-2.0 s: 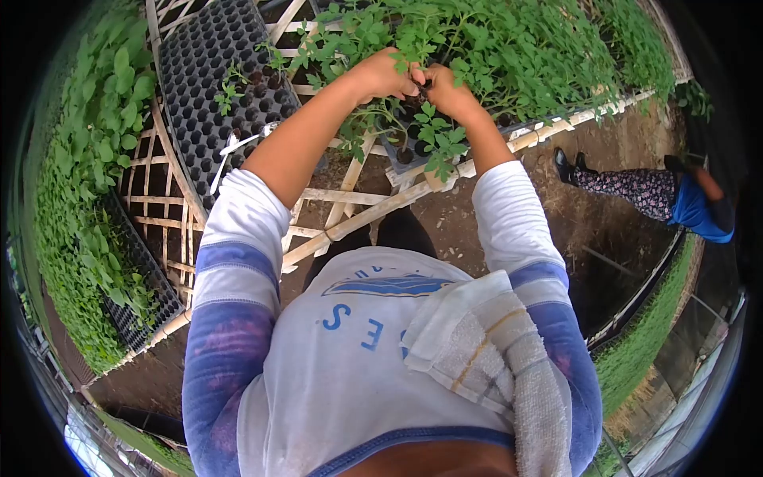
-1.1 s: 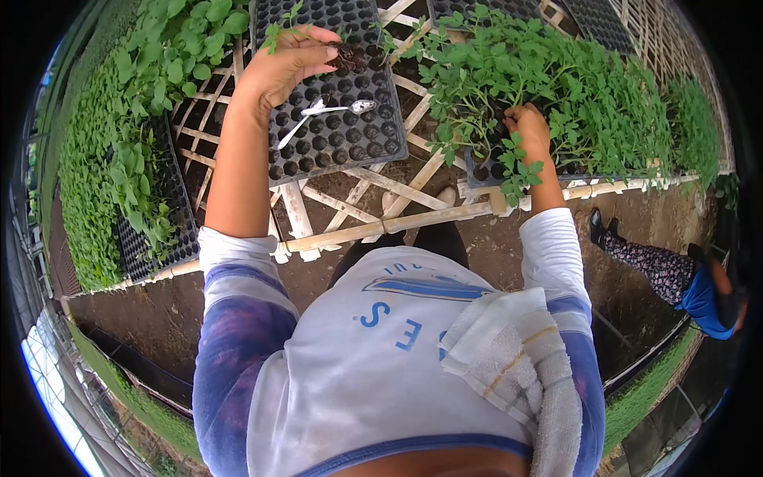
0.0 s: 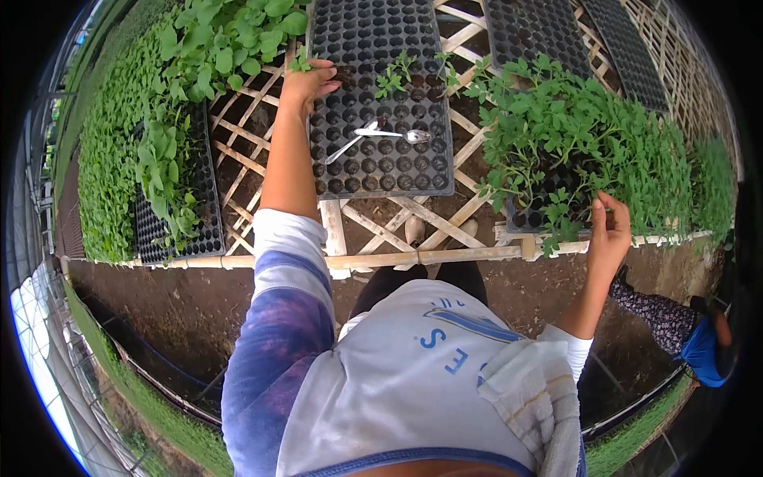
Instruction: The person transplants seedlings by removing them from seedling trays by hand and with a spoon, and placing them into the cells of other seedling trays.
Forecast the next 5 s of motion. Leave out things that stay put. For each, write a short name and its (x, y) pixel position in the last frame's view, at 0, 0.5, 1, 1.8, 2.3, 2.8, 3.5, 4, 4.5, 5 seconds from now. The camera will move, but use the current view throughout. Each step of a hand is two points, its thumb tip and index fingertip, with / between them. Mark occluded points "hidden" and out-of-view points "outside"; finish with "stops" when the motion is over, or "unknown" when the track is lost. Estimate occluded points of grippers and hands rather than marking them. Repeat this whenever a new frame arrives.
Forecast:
small leafy seedling with soil plug: (304, 63) (310, 68) (323, 81) (324, 90) stops
left hand: (332, 71)/(331, 66) (326, 81)/(322, 77) (336, 91)/(326, 80) (396, 118)/(386, 101) (554, 222)/(561, 203) (558, 247)/(565, 239) (553, 260)/(564, 248) (550, 258)/(563, 251) (515, 240)/(520, 231) (519, 219)/(523, 205)
right hand: (599, 201)/(600, 195) (590, 199)/(593, 193) (584, 201)/(586, 194) (581, 234)/(583, 226) (568, 209)/(570, 201) (565, 245)/(569, 228) (573, 217)/(574, 212) (568, 209)/(570, 200) (539, 191)/(532, 166) (544, 175)/(544, 169)

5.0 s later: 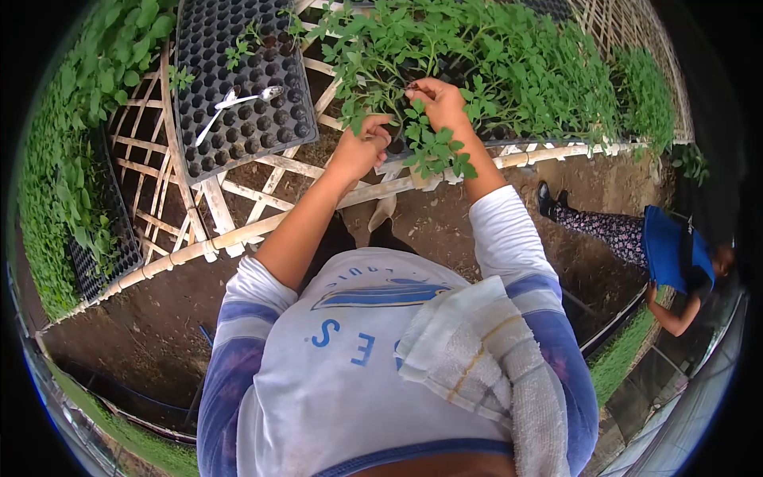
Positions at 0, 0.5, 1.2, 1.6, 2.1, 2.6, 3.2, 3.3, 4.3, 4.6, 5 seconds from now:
metal spoon: (248, 98) (248, 98) (248, 98) (248, 98) (248, 98) (248, 98) (254, 97) (255, 90) (397, 94) (440, 102) (393, 71)
dark clump of soil: hidden hidden hidden hidden hidden hidden hidden hidden hidden (455, 121) (426, 88)
left hand: (386, 142)/(390, 127) (387, 148)/(394, 141) (388, 143)/(400, 121) (405, 194)/(409, 187) (452, 168)/(448, 123) (215, 134)/(211, 130) (234, 107)/(228, 104) (232, 97)/(225, 96) (462, 93)/(455, 90) (438, 80)/(434, 81) (368, 50)/(371, 51)
right hand: (409, 91)/(410, 85) (425, 111)/(423, 102) (501, 202)/(507, 181) (463, 137)/(468, 128) (482, 154)/(485, 145) (503, 130)/(511, 115) (447, 166)/(464, 145) (453, 168)/(471, 147) unknown

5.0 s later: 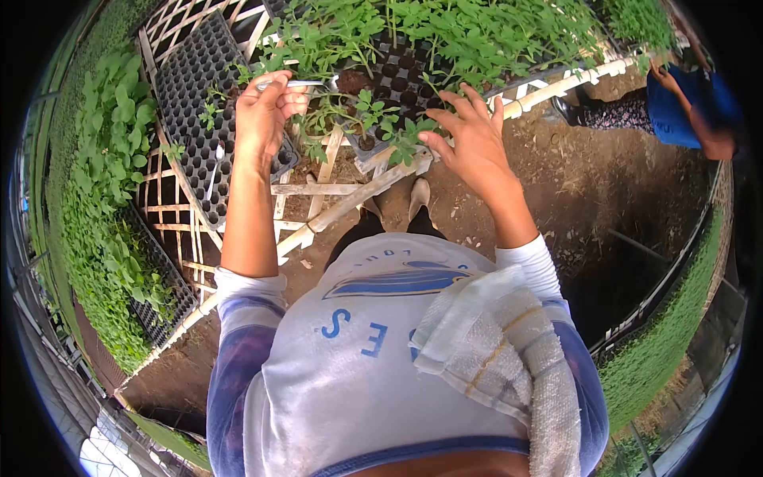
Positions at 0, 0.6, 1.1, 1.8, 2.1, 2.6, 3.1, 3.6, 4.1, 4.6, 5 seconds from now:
metal spoon: (312, 83) (312, 149) (314, 200) (242, 185) stops
metal spoon: (215, 171) (215, 171) (215, 171) (215, 171) (215, 171) (215, 171) (213, 170) (211, 170) (209, 170) (214, 167) (185, 120)
black tray full of tall seedlings: (441, 54) (435, 45) (432, 42) (439, 49) (444, 44) (430, 48) (420, 48) (424, 47) (392, 53) (394, 45) (424, 44)
left hand: (281, 79)/(288, 76) (196, 195)/(198, 195) (317, 163)/(326, 164) (353, 137)/(356, 123) (387, 103)/(386, 98) (382, 126)/(385, 119) (383, 51)/(395, 46) (394, 51)/(404, 41) (199, 185)/(200, 184) (205, 188)/(205, 187) (196, 131)/(195, 138)
right hand: (427, 137)/(436, 112) (457, 110)/(450, 112) (424, 88)/(424, 97) (421, 97)/(422, 105) (425, 105)/(419, 106) (447, 74)/(428, 62) (447, 79)/(424, 65) (448, 82)/(428, 68) (446, 80)/(420, 69) (442, 83)/(420, 73) (426, 96)/(413, 82)

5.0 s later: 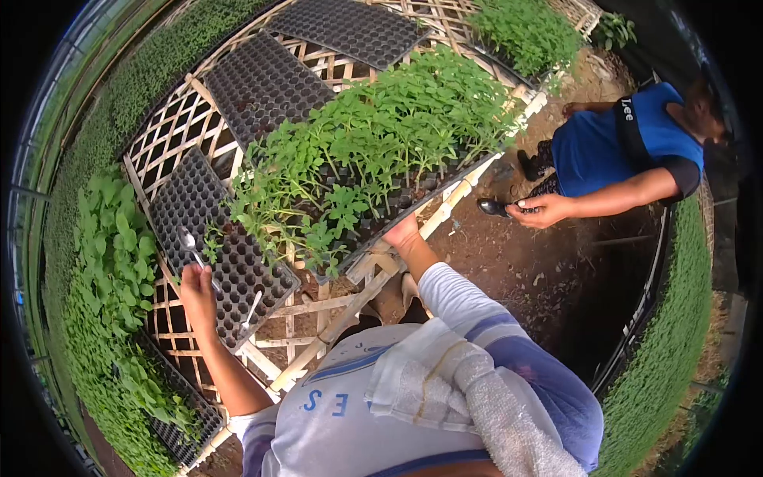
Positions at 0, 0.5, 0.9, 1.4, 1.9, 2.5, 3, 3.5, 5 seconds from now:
metal spoon: (198, 256) (504, 190) (529, 202) hidden hidden hidden hidden hidden hidden
thin-stemmed seedling with soil plug: hidden hidden hidden hidden (358, 169) (326, 177) (193, 260) (164, 297) (277, 74)
left hand: (210, 267)/(209, 273) (488, 215)/(493, 213) (510, 218)/(507, 211) (346, 180)/(348, 176) (357, 176)/(357, 170) (328, 176)/(326, 179) (199, 272)/(200, 272) (173, 302)/(173, 302) (279, 86)/(280, 87)
right hand: (389, 205)/(375, 196) (496, 175)/(485, 179) (433, 181)/(420, 179) (400, 190)/(379, 184) (400, 190)/(378, 185) (400, 191)/(379, 185) (399, 191)/(377, 187) (403, 191)/(384, 188) (472, 214)/(462, 212)

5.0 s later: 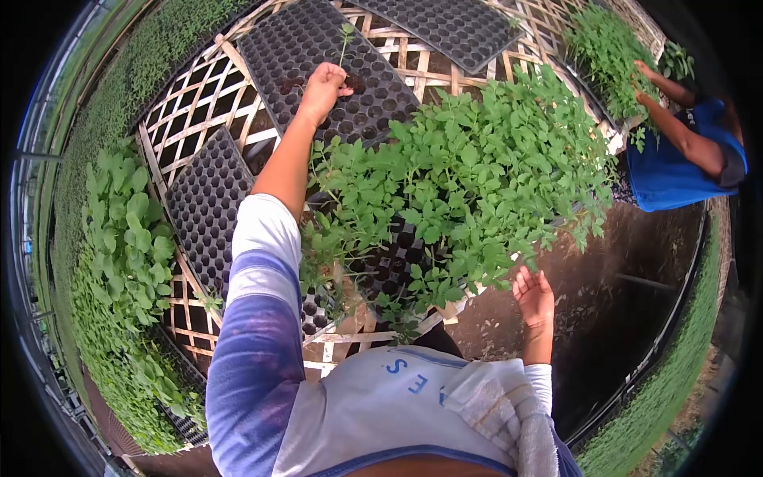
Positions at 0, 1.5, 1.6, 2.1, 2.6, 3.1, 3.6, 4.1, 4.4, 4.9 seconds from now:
small leafy seedling with soil plug: (213, 303) (213, 303) (213, 303) (213, 303) (213, 303) (205, 274) (190, 291) (176, 236) (267, 90) (341, 80)
thin-stemmed seedling with soil plug: (343, 57) (358, 71) stops
left hand: (343, 73)/(344, 74) (359, 83)/(355, 80) (360, 87)/(355, 79) (215, 163)/(212, 150) (204, 323)/(201, 320) (214, 282)/(211, 280) (202, 289)/(203, 286) (183, 233)/(186, 229) (273, 92)/(277, 89) (338, 95)/(333, 89)
right hand: (542, 272)/(531, 266) (547, 265)/(539, 259) (549, 267)/(542, 261) (580, 267)/(576, 259) (559, 274)/(549, 256) (550, 308)/(541, 292) (554, 304)/(545, 289) (593, 282)/(587, 265) (605, 279)/(602, 268) (593, 264)/(588, 256)

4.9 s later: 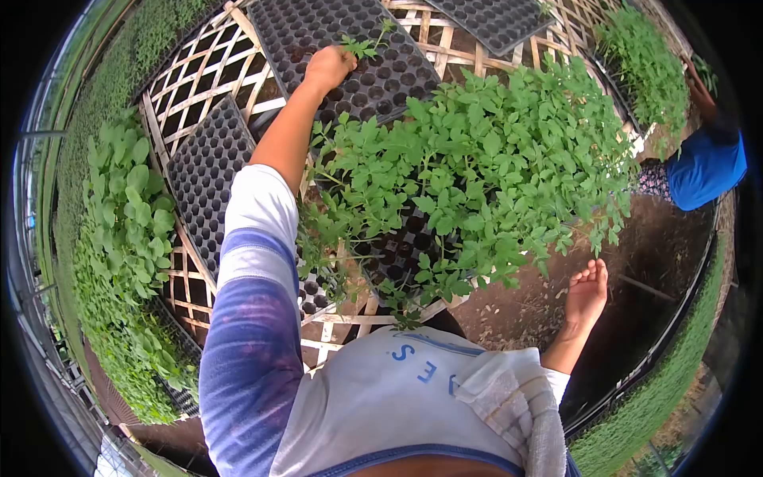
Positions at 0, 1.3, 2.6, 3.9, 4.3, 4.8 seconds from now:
metal spoon: hidden hidden (276, 299) (295, 273) (293, 297) (454, 309)
left hand: (353, 66)/(348, 60) (293, 47)/(293, 45) (282, 316)/(274, 315) (305, 295)/(303, 285) (292, 319)/(296, 303) (477, 304)/(476, 294)
right hand: (604, 271)/(600, 261) (598, 254)/(595, 248) (458, 282)/(458, 265) (545, 302)/(560, 293) (507, 263)/(500, 261) (521, 262)/(512, 261)

